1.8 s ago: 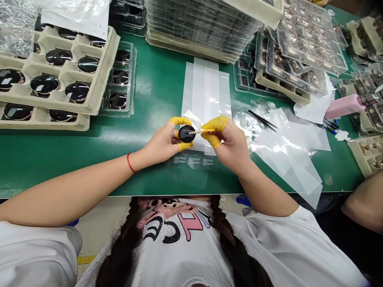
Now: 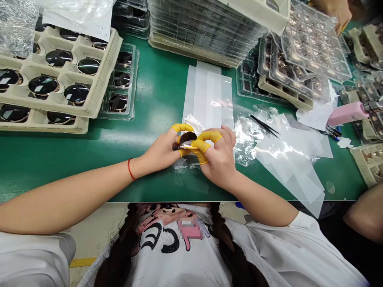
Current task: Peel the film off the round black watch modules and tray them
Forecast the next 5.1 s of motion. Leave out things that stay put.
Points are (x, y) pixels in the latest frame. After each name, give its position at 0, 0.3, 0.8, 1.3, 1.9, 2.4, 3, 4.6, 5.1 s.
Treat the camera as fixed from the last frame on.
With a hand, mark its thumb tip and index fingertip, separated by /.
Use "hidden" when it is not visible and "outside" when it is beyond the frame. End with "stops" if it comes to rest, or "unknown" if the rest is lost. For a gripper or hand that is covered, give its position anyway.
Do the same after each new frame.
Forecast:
white scraper card with yellow edge: (189, 146) (190, 140) (193, 130) (220, 112) (220, 118) stops
left hand: (191, 150)/(191, 133) (192, 152)/(192, 132) (191, 152)/(191, 132) (194, 151)/(194, 129) (194, 150)/(193, 126) (195, 153)/(196, 130) (196, 154)/(195, 128) (187, 130)/(187, 123) (187, 131)/(187, 122)
right hand: (199, 148)/(193, 148) (200, 142)/(193, 140) (201, 134)/(195, 135) (223, 112)/(218, 106) (197, 133)/(194, 134) (196, 135)/(198, 137) (213, 108)/(201, 137) outside outside

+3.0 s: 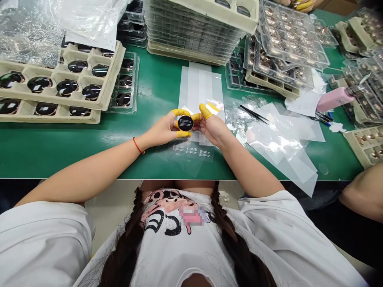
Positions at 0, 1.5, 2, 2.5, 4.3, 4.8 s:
beige tray of black watch modules: (208, 10) (208, 10) outside outside (195, 0) (195, 0)
clear tray of rose-gold watch modules: (292, 34) (292, 34) (292, 34) (292, 34) (300, 25) (301, 33)
left hand: (189, 137)/(188, 116) (180, 117)/(181, 113) (180, 117)/(181, 112) (179, 121)/(180, 113) (180, 117)/(180, 114) (181, 116)/(180, 113)
right hand: (199, 96)/(193, 122) outside outside outside (296, 31)/(288, 33) (318, 31)/(309, 34)

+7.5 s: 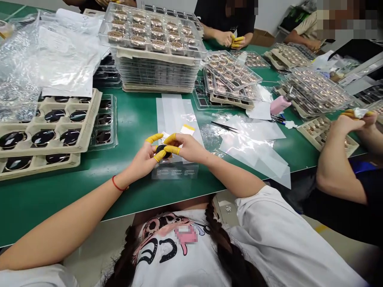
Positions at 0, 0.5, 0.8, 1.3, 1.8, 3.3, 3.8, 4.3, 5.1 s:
small white wiping cloth: (166, 136) (166, 136) (167, 138) (153, 140) (156, 137) hidden hidden hidden (162, 135)
clear strip of printed films: (175, 171) (175, 171) (175, 171) (175, 171) (175, 171) (169, 161) (171, 160) (171, 166) (171, 166)
right hand: (165, 148)/(164, 146) (202, 124)/(200, 122) (169, 136)/(167, 134) (159, 146)/(156, 148) (160, 140)/(159, 141) (182, 144)/(163, 143) (182, 144)/(163, 142) (167, 144)/(165, 145) (162, 146)/(167, 148)

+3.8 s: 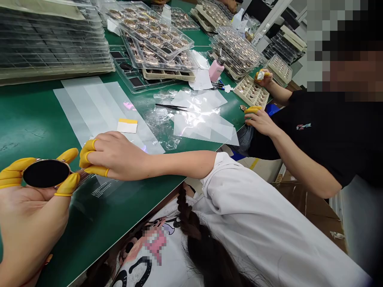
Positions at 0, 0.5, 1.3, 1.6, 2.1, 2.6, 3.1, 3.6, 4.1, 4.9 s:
white scraper card with yellow edge: (127, 125) (127, 125) (127, 125) (127, 125) (127, 125) (127, 125) (125, 129) (97, 156) (86, 154) (130, 127)
clear strip of printed films: (101, 187) (103, 196) stops
clear film with white text: hidden hidden (85, 180) (89, 178) (89, 178) (88, 178) (91, 172) (94, 172) (94, 170) (91, 171)
right hand: (93, 167)/(89, 159) (83, 167)/(86, 168) (76, 173)/(94, 169) (83, 172)/(94, 167) (82, 172)/(95, 167) (82, 170)/(94, 166) (118, 137)/(120, 128) (100, 158)/(99, 156) (89, 154)/(84, 154) (125, 132)/(122, 124)

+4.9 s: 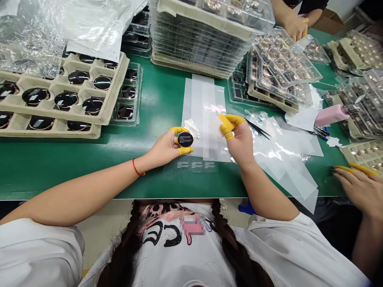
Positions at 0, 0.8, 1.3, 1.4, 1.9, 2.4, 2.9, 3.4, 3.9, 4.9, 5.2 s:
round black watch module: (185, 140) outside (255, 11) (255, 11) (255, 11) (255, 11) hidden hidden hidden hidden hidden
round black watch module: hidden hidden (233, 13) (235, 8) (186, 139) (188, 143) (186, 142) (183, 141) (183, 139) (174, 120) (178, 129)
small white wiping cloth: (192, 127) (192, 127) (192, 127) (192, 127) (192, 127) (192, 127) (193, 126) (181, 137) (184, 134) (196, 132) (196, 132)
clear strip of printed films: (196, 165) (196, 165) (196, 165) (196, 165) (196, 165) (196, 165) (196, 165) (196, 165) (196, 165) (199, 133) hidden
clear film with white text: (185, 140) (261, 4) hidden hidden hidden hidden hidden hidden hidden hidden hidden
left hand: (194, 151)/(189, 134) (193, 148)/(187, 129) (191, 148)/(189, 132) (191, 149)/(189, 132) (194, 150)/(196, 130) (194, 155)/(194, 134) (193, 154)/(189, 135) (190, 150)/(187, 133) (189, 148)/(186, 130) (187, 130)/(176, 112) (188, 141)/(180, 116)
right hand: (219, 127)/(218, 119) outside outside outside (194, 140)/(188, 142) (203, 139)/(200, 140) (193, 123)/(192, 122) (186, 136)/(181, 136) (190, 134)/(185, 132) (212, 141)/(208, 124) (208, 132)/(205, 121)

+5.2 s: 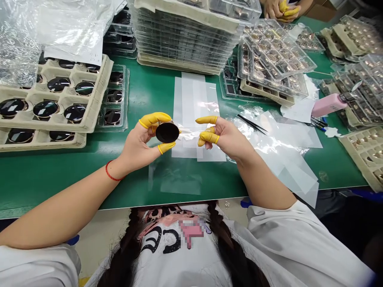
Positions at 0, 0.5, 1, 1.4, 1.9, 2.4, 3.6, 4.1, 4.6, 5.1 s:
round black watch module: (167, 132) (167, 129) (174, 137) (175, 139) (176, 139) (175, 139) (176, 142) (176, 140) (183, 108) hidden
white scraper card with yellow edge: hidden hidden hidden hidden hidden hidden (174, 141) (194, 117) (199, 116) (203, 115)
clear film with white text: (191, 132) (198, 131) (173, 137) (174, 140) (175, 140) (174, 139) (175, 144) (175, 140) (182, 107) hidden
left hand: (177, 145)/(166, 119) (177, 143)/(167, 118) (180, 149)/(175, 126) (180, 150)/(177, 128) (179, 151)/(177, 128) (180, 151)/(178, 128) (181, 152)/(179, 133) (182, 153)/(178, 134) (180, 147)/(174, 124) (178, 142)/(175, 127)
right hand: (198, 133)/(195, 122) (205, 130)/(205, 129) (177, 131)/(181, 135) (176, 134)/(178, 136) (177, 133)/(179, 135) (178, 132)/(179, 135) (179, 143)/(178, 145) (194, 120)/(194, 114) (182, 100)/(180, 88) unknown

